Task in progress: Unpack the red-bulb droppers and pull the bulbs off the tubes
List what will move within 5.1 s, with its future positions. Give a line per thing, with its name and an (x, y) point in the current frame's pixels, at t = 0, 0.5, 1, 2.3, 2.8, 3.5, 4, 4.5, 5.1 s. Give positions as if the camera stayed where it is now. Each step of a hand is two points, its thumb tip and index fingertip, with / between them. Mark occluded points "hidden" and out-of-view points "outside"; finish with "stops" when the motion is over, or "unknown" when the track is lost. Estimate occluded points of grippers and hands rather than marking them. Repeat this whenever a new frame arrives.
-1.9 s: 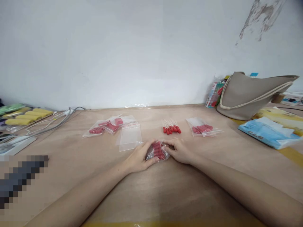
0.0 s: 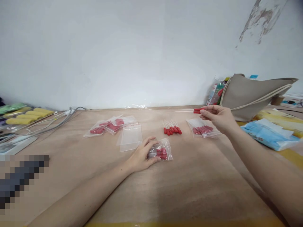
bunch of red-bulb droppers: (195, 111) (183, 127) (182, 130) stops
bunch of red-bulb droppers: (161, 153) (161, 153) (161, 153) (161, 153) (166, 151) (173, 148) (178, 141) (192, 117) (186, 123)
right hand: (199, 112)/(199, 111) (185, 131)/(182, 129) (184, 133)/(181, 131) (165, 158)/(162, 149) unknown

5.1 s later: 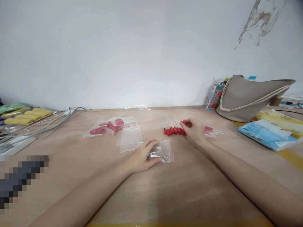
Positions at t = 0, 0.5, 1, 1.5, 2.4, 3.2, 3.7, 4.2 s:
clear zip bag: (162, 151) (162, 152) (161, 152) (162, 152) (156, 160) (132, 132) (126, 137) (124, 140)
clear zip bag: (209, 130) (209, 130) (209, 130) (209, 130) (209, 130) (203, 128) (204, 116) (158, 164)
bunch of red-bulb droppers: (186, 123) (169, 125) (168, 129) (167, 129) (171, 129) hidden hidden hidden
left hand: (161, 160)/(161, 144) (161, 160)/(162, 144) (161, 160)/(162, 145) (161, 160)/(162, 145) (159, 154)/(158, 149) (128, 133)/(128, 130) (142, 141)/(143, 134) (154, 144)/(157, 138)
right hand: (182, 123)/(182, 123) (171, 125)/(168, 126) (167, 129)/(167, 129) (167, 129)/(166, 128) (169, 160)/(161, 157) (201, 125)/(207, 122) (206, 114)/(211, 111) (159, 159)/(157, 153)

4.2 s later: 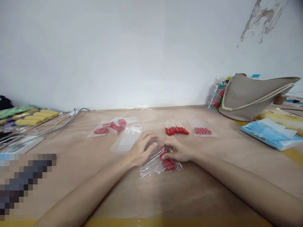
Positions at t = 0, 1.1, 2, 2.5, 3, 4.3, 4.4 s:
clear zip bag: (160, 162) (157, 162) (156, 162) (155, 164) (156, 160) (159, 153) (159, 153)
left hand: (155, 144)/(159, 138) (164, 148)/(169, 144) (163, 149)/(164, 151) (165, 152)/(165, 154) (159, 147)/(164, 148) (162, 163)/(160, 144) (162, 163)/(160, 144)
right hand: (161, 158)/(159, 152) (167, 152)/(171, 155) (172, 150)/(168, 148) (171, 152)/(171, 157) (174, 154)/(171, 156) (163, 158)/(162, 152) (162, 157)/(161, 152)

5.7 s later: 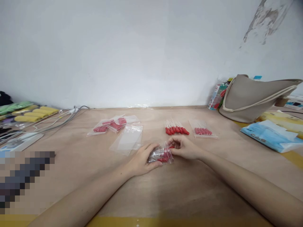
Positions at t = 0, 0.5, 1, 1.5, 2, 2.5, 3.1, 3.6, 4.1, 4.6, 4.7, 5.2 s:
bunch of red-bulb droppers: (170, 147) (174, 147) (199, 117) (191, 125) (190, 127) (189, 129) (189, 130) (189, 131) (189, 131) (189, 131) (189, 131) hidden
bunch of red-bulb droppers: hidden (163, 157) (163, 157) (163, 157) (163, 157) (163, 157) (163, 157) (163, 157) (165, 153) (181, 130) (190, 118) (187, 129)
right hand: (167, 153)/(166, 148) (171, 154)/(170, 148) (196, 119)/(197, 117) (188, 127)/(188, 124) (189, 124)/(189, 124) (191, 123)/(190, 128) (190, 124)/(189, 124) (166, 161)/(164, 158) (169, 159)/(167, 154) (184, 127)/(180, 124) (191, 118)/(189, 114) (190, 129)/(183, 127)

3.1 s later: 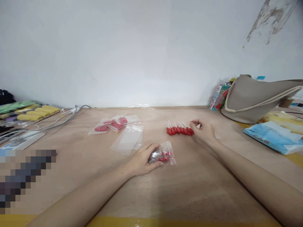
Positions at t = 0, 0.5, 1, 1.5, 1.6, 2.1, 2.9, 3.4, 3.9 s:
clear zip bag: (162, 154) (161, 153) (160, 154) (162, 153) (162, 152) (162, 152) (161, 153) (158, 156) (132, 128)
bunch of red-bulb droppers: (164, 158) (164, 158) (166, 154) (182, 130) (192, 119) (189, 129) (188, 129) hidden hidden
left hand: (163, 164)/(162, 146) (163, 163)/(161, 145) (162, 163)/(161, 145) (162, 163)/(162, 146) (162, 163)/(162, 146) (162, 163)/(161, 146) (163, 164)/(160, 145) (153, 153)/(152, 143) (131, 132)/(129, 127)
right hand: (191, 124)/(190, 124) (167, 161)/(165, 158) (170, 159)/(168, 154) (185, 127)/(182, 124) (193, 118)/(191, 114) (191, 129)/(185, 127) (171, 152)/(167, 147) (183, 129)/(182, 130) (202, 128)/(210, 127)

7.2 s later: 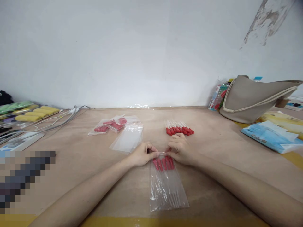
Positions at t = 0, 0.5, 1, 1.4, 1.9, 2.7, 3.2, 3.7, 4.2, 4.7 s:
clear zip bag: (167, 181) (169, 181) (174, 183) (173, 185) (166, 167) (166, 153) stops
left hand: (161, 154)/(157, 157) (160, 148)/(154, 158) (160, 154)/(157, 159) (158, 156)/(159, 159) (152, 148)/(152, 152) (158, 158)/(160, 148) (158, 156)/(157, 145) (162, 157)/(166, 150) (158, 150)/(164, 146) (158, 152)/(162, 150)
right hand: (166, 152)/(168, 153) (169, 149)/(165, 153) (166, 152)/(163, 155) (166, 154)/(165, 159) (165, 174)/(165, 156) (178, 155)/(175, 152) stops

